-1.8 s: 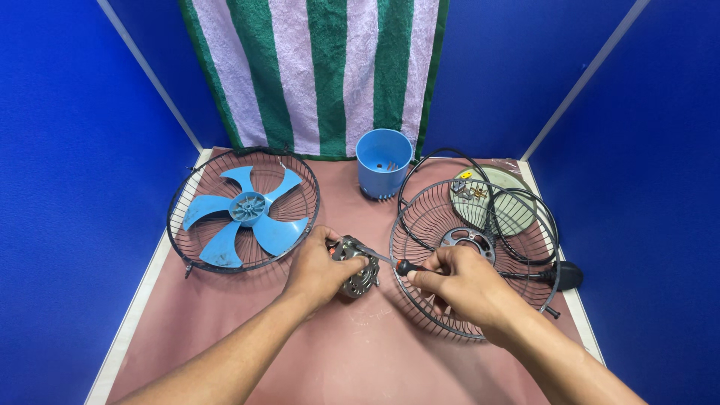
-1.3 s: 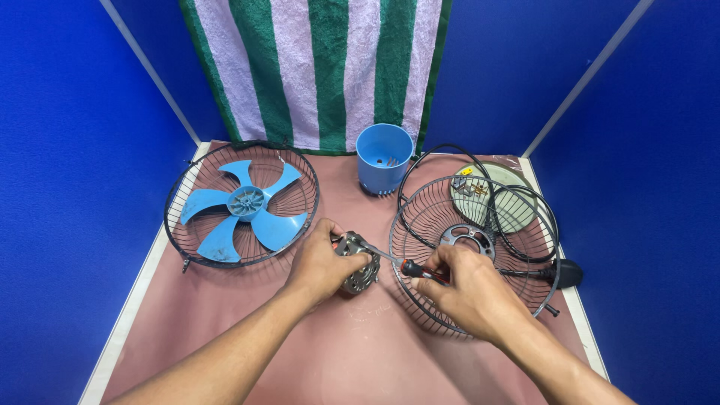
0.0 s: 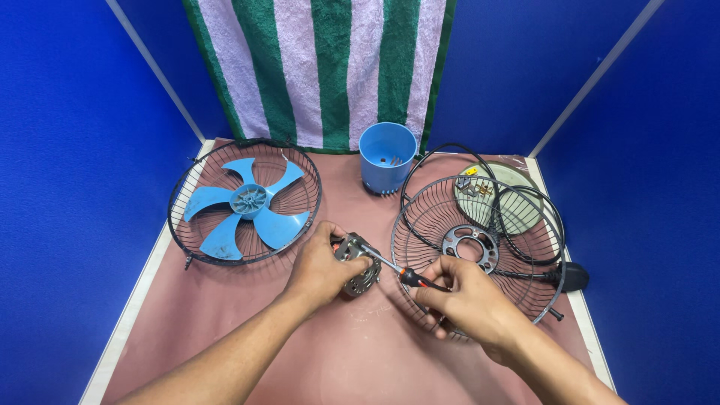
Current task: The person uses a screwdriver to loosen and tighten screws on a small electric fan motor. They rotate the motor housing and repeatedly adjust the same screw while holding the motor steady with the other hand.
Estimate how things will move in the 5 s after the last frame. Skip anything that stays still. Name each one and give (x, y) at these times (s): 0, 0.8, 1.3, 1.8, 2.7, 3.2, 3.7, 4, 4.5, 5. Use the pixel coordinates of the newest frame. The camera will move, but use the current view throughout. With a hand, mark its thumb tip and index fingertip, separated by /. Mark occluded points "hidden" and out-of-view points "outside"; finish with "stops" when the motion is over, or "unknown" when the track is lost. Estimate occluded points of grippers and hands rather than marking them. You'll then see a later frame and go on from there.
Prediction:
small metal fan motor: (356, 266) (355, 268) (352, 271) (334, 284) (332, 279) (335, 276) (336, 281) (334, 285) stops
screwdriver with black and red handle: (407, 276) (410, 278) (423, 286) (377, 255) (361, 260) (391, 248) (388, 249) (377, 247) stops
left hand: (368, 265)/(342, 239) (366, 269)/(340, 240) (362, 279)/(339, 236) (335, 300)/(315, 251) (334, 306)/(323, 256) (338, 306)/(322, 248) (345, 277)/(329, 246) (341, 272)/(342, 267) (345, 273)/(344, 261) (346, 269)/(347, 260)
right hand: (410, 288)/(418, 290) (418, 281)/(428, 304) (405, 298)/(411, 307) (378, 270)/(378, 255) (380, 274)/(375, 266) (379, 268)/(382, 272) (371, 270)/(376, 269) (353, 274)/(366, 271) (351, 259)/(359, 268) (352, 264)/(355, 269)

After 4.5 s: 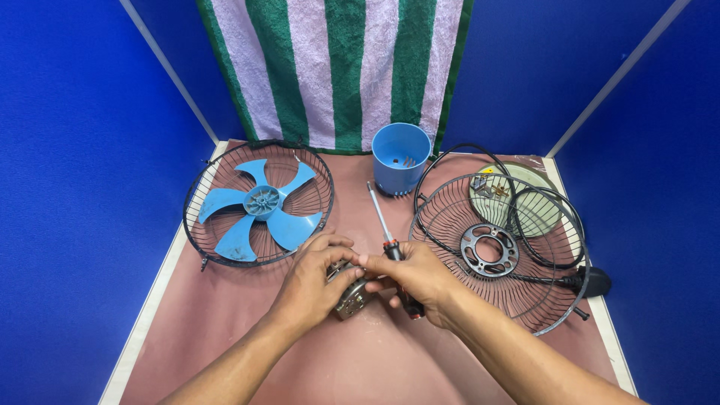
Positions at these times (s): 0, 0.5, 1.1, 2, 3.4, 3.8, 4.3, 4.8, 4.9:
screwdriver with black and red handle: (393, 247) (394, 247) (395, 252) (403, 246) (403, 248) (414, 250) (388, 255) (378, 256) (378, 255)
small silver screw: hidden hidden hidden (370, 265) (381, 262) (389, 260) hidden hidden hidden
left hand: (359, 273)/(358, 261) (360, 270)/(361, 261) (362, 266)/(361, 259) (363, 263)/(362, 257) (356, 252)/(357, 252) (344, 247)/(351, 239) (349, 252)/(344, 248) (349, 262)/(349, 260) (347, 262)/(348, 260)
right hand: (365, 260)/(373, 269) (367, 265)/(369, 269) (376, 264)/(375, 273) (369, 264)/(377, 262) (381, 274)/(383, 266) (389, 266)/(394, 268) (373, 274)/(378, 278) (361, 283)/(368, 273) (363, 284)/(369, 273)

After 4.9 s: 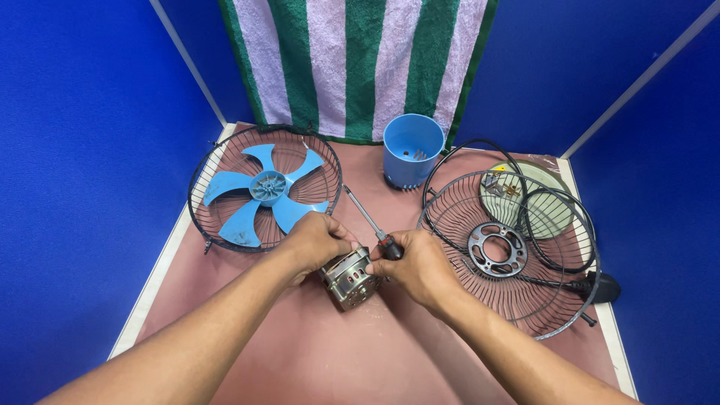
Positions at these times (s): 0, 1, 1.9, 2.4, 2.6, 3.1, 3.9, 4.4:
right hand: (371, 270)/(377, 261) (368, 257)/(366, 248) (368, 259)/(369, 246) (368, 258)/(368, 246) (369, 259)/(367, 247) (369, 259)/(369, 248) (374, 258)/(379, 254) (377, 259)/(385, 255)

